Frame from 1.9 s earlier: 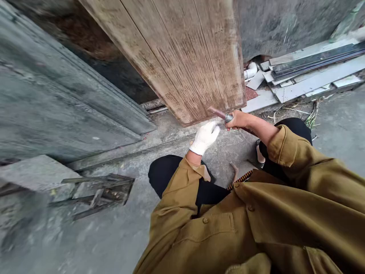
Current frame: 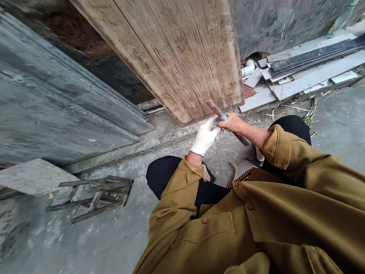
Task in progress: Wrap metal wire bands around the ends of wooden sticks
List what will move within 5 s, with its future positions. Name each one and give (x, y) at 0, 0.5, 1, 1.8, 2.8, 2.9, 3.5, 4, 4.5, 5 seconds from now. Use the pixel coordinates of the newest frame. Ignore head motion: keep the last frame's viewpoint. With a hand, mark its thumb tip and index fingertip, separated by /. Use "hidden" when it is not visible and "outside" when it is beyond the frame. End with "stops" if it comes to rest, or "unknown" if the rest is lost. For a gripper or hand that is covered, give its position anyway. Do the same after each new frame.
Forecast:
wooden stick with wire band: (226, 119) (227, 119) (228, 118) (228, 129) (228, 121) (227, 123) (227, 124) (225, 123) (229, 127) (228, 126)
left hand: (220, 129)/(221, 116) (220, 126)/(220, 121) (222, 132)/(223, 132) (226, 140)/(228, 139) (217, 128)/(222, 134) (218, 131)/(223, 135) (221, 135)/(221, 137) (218, 131)/(219, 130) (219, 132)/(219, 128) (222, 134)/(224, 136)
right hand: (217, 124)/(221, 123) (216, 121)/(222, 121) (218, 123)/(223, 122) (229, 138)/(229, 136) (221, 128)/(223, 126) (221, 131)/(223, 128) (222, 133)/(225, 130) (220, 129)/(223, 127) (219, 129)/(225, 127) (223, 135)/(224, 133)

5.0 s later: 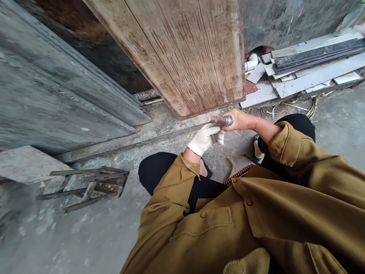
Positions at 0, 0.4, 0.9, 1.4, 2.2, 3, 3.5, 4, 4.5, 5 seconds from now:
left hand: (221, 129)/(223, 131) (221, 129)/(220, 129) (217, 126)/(224, 133) (223, 131)/(223, 130) (221, 130)/(224, 132) (225, 141)/(226, 148) (231, 140)/(231, 142) (219, 127)/(218, 125) (223, 132)/(224, 133) (224, 131)/(224, 134)
right hand: (223, 130)/(224, 129) (221, 126)/(226, 123) (224, 129)/(225, 126) (225, 127)/(227, 125) (226, 130)/(227, 127) (227, 139)/(226, 136) (228, 136)/(229, 131) (221, 126)/(227, 122) (224, 133)/(226, 129) (224, 130)/(227, 127)

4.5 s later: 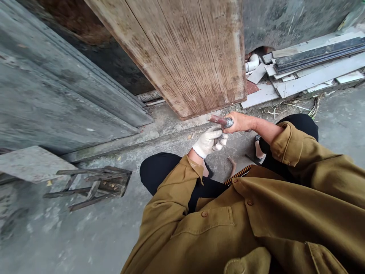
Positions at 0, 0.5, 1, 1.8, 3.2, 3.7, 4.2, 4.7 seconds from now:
left hand: (223, 131)/(224, 133) (225, 131)/(224, 134) (226, 131)/(224, 132) (219, 130)/(220, 131) (217, 129)/(216, 134) (224, 133)/(223, 134) (224, 129)/(225, 130) (221, 129)/(217, 127)

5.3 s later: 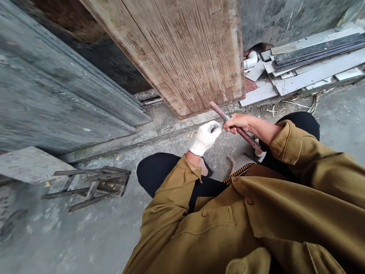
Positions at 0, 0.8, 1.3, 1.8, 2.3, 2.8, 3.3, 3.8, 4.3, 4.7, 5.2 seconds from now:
left hand: (220, 130)/(221, 129) (216, 127)/(214, 130) (221, 129)/(222, 128) (219, 125)/(215, 127) (219, 126)/(217, 128) (218, 125)/(217, 126) (217, 125)/(215, 128) (216, 126)/(218, 126) (217, 124)/(218, 125) (217, 123)/(213, 131) (220, 125)/(214, 127)
right hand: (223, 129)/(227, 128) (224, 128)/(221, 125) (222, 127)/(226, 126) (221, 126)/(220, 123) (224, 127)/(226, 125) (222, 126)/(223, 125) (224, 127)/(222, 124) (220, 124)/(224, 125) (219, 122)/(224, 122) (220, 125)/(219, 121) (223, 124)/(221, 120)

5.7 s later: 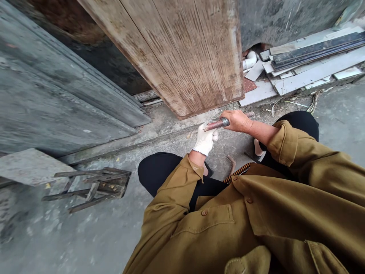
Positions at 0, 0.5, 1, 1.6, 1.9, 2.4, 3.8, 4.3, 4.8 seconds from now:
wooden stick with wire band: (225, 122) (232, 126) (241, 109) (239, 131) (235, 136) (225, 119) (231, 111) (237, 102) (240, 98)
left hand: (219, 125)/(214, 128) (220, 129)/(220, 127) (221, 126)/(220, 130) (223, 136)/(222, 137) (228, 137)/(225, 137) (220, 122)/(218, 126) (221, 125)/(227, 126) (214, 122)/(222, 125) (212, 124)/(213, 122)
right hand: (224, 125)/(221, 121) (222, 128)/(226, 127) (225, 104)/(236, 106) (239, 136)/(236, 136) (241, 142)/(238, 141) (225, 124)/(225, 126) (228, 110)/(229, 110) (234, 101)/(235, 101) (236, 97)/(237, 95)

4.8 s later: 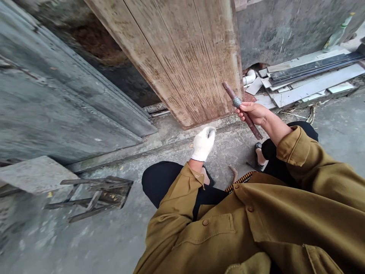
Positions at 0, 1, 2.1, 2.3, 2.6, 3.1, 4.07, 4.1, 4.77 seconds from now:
wooden stick with wire band: (241, 110) (231, 108) (235, 110) (235, 107) (236, 108) (233, 108) (238, 134) (236, 133) (230, 121)
left hand: (215, 133)/(216, 131) (219, 129)/(224, 132) (211, 125)/(214, 124) (218, 126)/(225, 127) (221, 132)/(224, 135) (220, 132)/(221, 134) (223, 132)/(225, 133) (224, 133)/(225, 134) (229, 135)/(229, 138)
right hand: (237, 108)/(238, 107) (226, 108)/(228, 108) (231, 109)/(232, 109) (232, 107)/(232, 107) (232, 107)/(233, 107) (230, 111)/(232, 111) (243, 140)/(240, 141) (242, 138)/(239, 139) (231, 124)/(232, 126)

